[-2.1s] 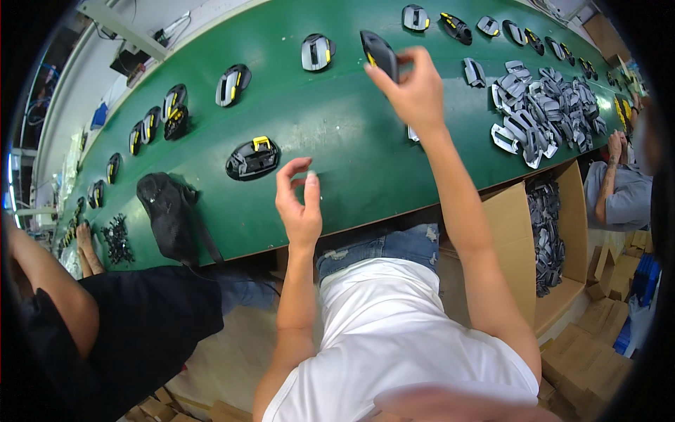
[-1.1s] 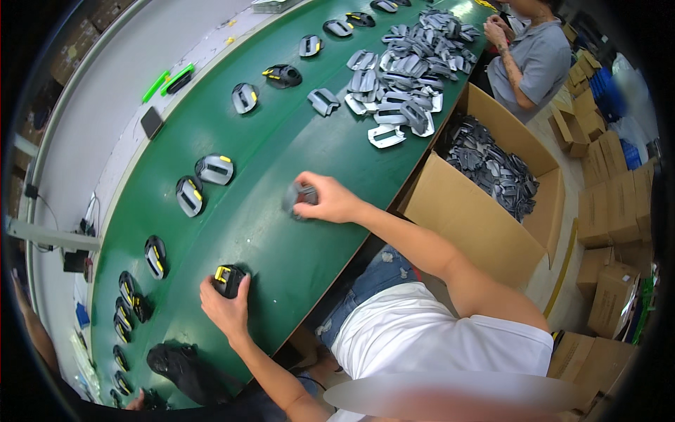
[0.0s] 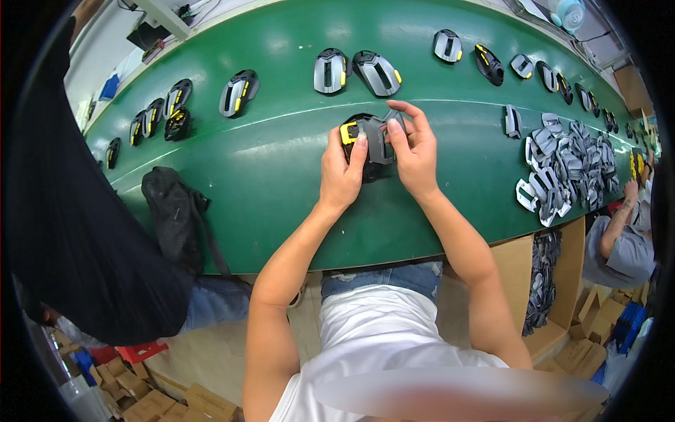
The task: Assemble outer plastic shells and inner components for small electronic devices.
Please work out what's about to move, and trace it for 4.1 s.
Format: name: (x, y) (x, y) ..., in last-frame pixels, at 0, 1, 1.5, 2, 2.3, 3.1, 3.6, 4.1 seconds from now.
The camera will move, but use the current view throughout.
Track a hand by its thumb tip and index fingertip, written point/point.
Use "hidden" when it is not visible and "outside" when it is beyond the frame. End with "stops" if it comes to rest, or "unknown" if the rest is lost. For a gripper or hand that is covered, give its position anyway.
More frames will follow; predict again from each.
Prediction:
black mouse frame with yellow buttons: (362, 148) (385, 199) (385, 199) (385, 199) (385, 199) (385, 199) hidden hidden
grey slotted mouse cover: (380, 137) (377, 177) (385, 181) (389, 181) (390, 182) (392, 177) (387, 173) (394, 173)
left hand: (363, 137)/(356, 128) (369, 147)/(371, 152) (371, 143)/(377, 162) (377, 147)/(379, 163) (379, 150)/(380, 164) (380, 149)/(382, 166) (385, 143)/(383, 160) (386, 148)/(387, 164)
right hand: (391, 127)/(393, 104) (383, 154)/(385, 161) (391, 155)/(385, 169) (396, 157)/(389, 170) (397, 155)/(390, 170) (399, 153)/(396, 169) (385, 172)/(390, 178) (406, 154)/(399, 167)

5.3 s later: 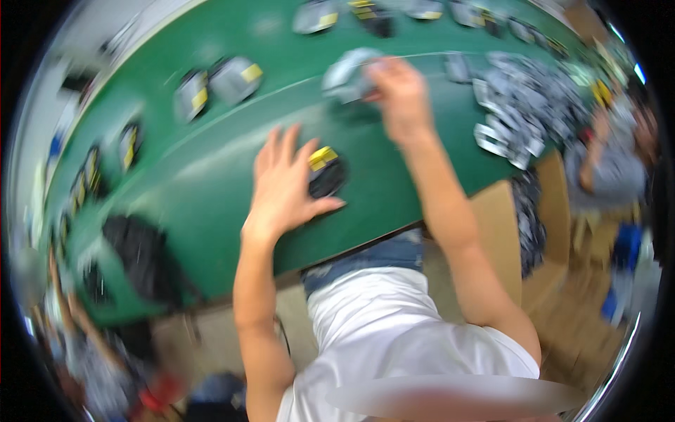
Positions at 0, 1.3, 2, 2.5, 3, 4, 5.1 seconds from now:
black mouse frame with yellow buttons: (325, 173) (298, 142) (299, 138) (304, 136) (304, 128) (309, 127) (320, 114)
grey slotted mouse cover: (351, 76) (297, 143) (299, 139) (304, 136) (292, 129) (298, 126) (307, 113)
left hand: (337, 199)/(312, 141) (300, 154)/(270, 127) (296, 153)/(270, 126) (300, 148)/(281, 130) (269, 129)/(271, 119) (290, 127)/(279, 119) (297, 115)/(296, 114)
right hand: (374, 67)/(370, 66) (312, 136)/(307, 128) (315, 139)/(316, 124) (318, 140)/(323, 116) (300, 154)/(311, 99) (313, 158)/(313, 122) (326, 143)/(317, 110)

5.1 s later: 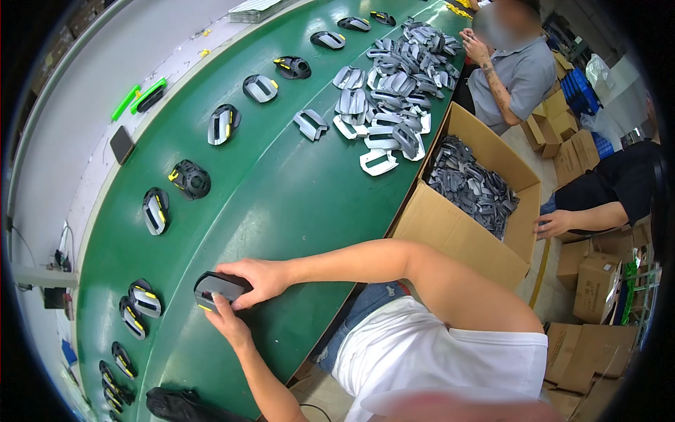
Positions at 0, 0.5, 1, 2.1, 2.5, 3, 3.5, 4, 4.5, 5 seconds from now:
black mouse frame with yellow buttons: (220, 291) (241, 284) (240, 287) (224, 270) (221, 275) (237, 282) (238, 275) (238, 272) (243, 279) (237, 274)
grey slotted mouse cover: (216, 289) (235, 281) (237, 286) hidden hidden hidden hidden hidden hidden hidden
left hand: (212, 295)/(215, 286) (229, 281)/(234, 276) (228, 284)/(233, 281) (190, 292)/(204, 263) (207, 283)/(221, 273) (223, 290)/(229, 278) (212, 283)/(229, 287) (216, 285)/(229, 288) (220, 291)/(232, 288) (208, 284)/(212, 278)
right hand: (241, 310)/(219, 285) (236, 278)/(236, 276) (235, 277)/(243, 278) (249, 272)/(235, 279) (242, 278)/(231, 265) (246, 275)/(233, 271) (241, 264)/(235, 262) (243, 268)/(233, 268) (244, 279)/(231, 270) (241, 275)/(239, 265)

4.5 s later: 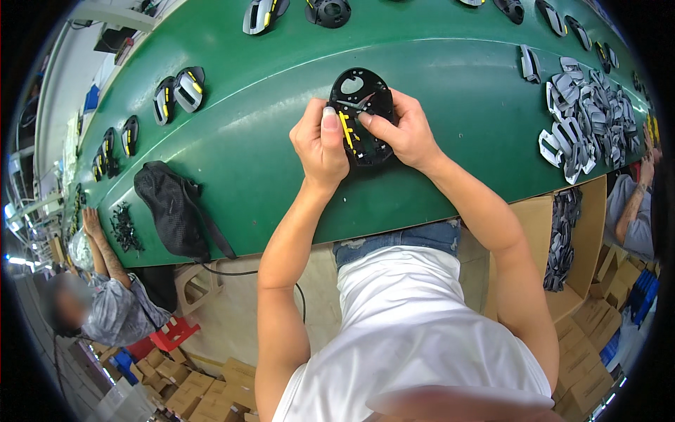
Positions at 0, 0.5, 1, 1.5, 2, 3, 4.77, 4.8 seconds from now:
black mouse frame with yellow buttons: (363, 117) (358, 107) (362, 110) (345, 58) (203, 77) stops
grey slotted mouse cover: (528, 63) (528, 63) (528, 63) (528, 63) (528, 63) (387, 60) (355, 112) (355, 110)
left hand: (333, 108)/(339, 116) (321, 92)/(327, 89) (326, 92)/(324, 82) (308, 75)/(329, 74) (343, 80)/(340, 79) (331, 76)/(342, 77) (339, 78)/(349, 92) (339, 77)/(349, 93)
right hand: (366, 118)/(355, 98) (365, 111)/(366, 101) (369, 111)/(374, 103) (371, 53)/(380, 46) (373, 82)/(369, 64) (403, 70)/(389, 49) (360, 79)/(360, 93) (361, 78)/(361, 93)

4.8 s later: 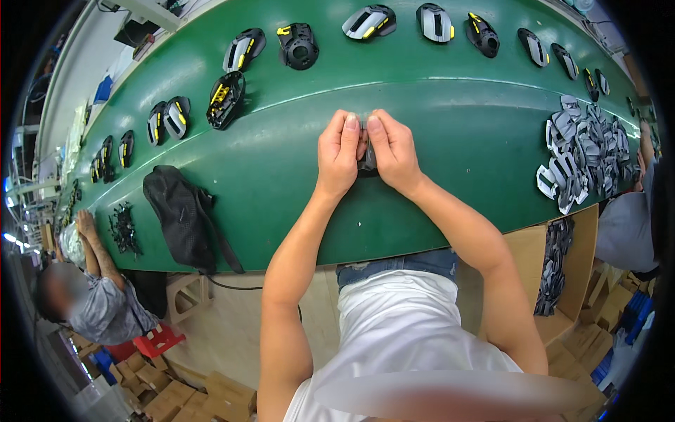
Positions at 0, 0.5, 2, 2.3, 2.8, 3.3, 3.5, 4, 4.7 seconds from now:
grey slotted mouse cover: (366, 151) (370, 159) (380, 153) (375, 147) (372, 106) (410, 65) (398, 77) (381, 98) (391, 109)
black mouse frame with yellow buttons: (298, 46) (298, 46) (298, 46) (298, 46) (276, 49) (378, 88) (399, 102) (394, 120) (412, 125)
left hand: (354, 117)/(361, 134) (362, 126)/(369, 139) (368, 123)/(372, 137) (360, 113)/(364, 129) (298, 46)/(259, 56) (396, 110)/(346, 67) (404, 116)/(361, 74) (384, 101)/(370, 91) (384, 100)/(382, 99)
right hand: (374, 120)/(372, 134) (377, 129)/(376, 141) (389, 118)/(385, 138) (383, 116)/(378, 129) (374, 106)/(378, 89) (424, 68)/(427, 51) (413, 82)/(417, 63) (397, 96)/(390, 92) (398, 120)/(390, 102)

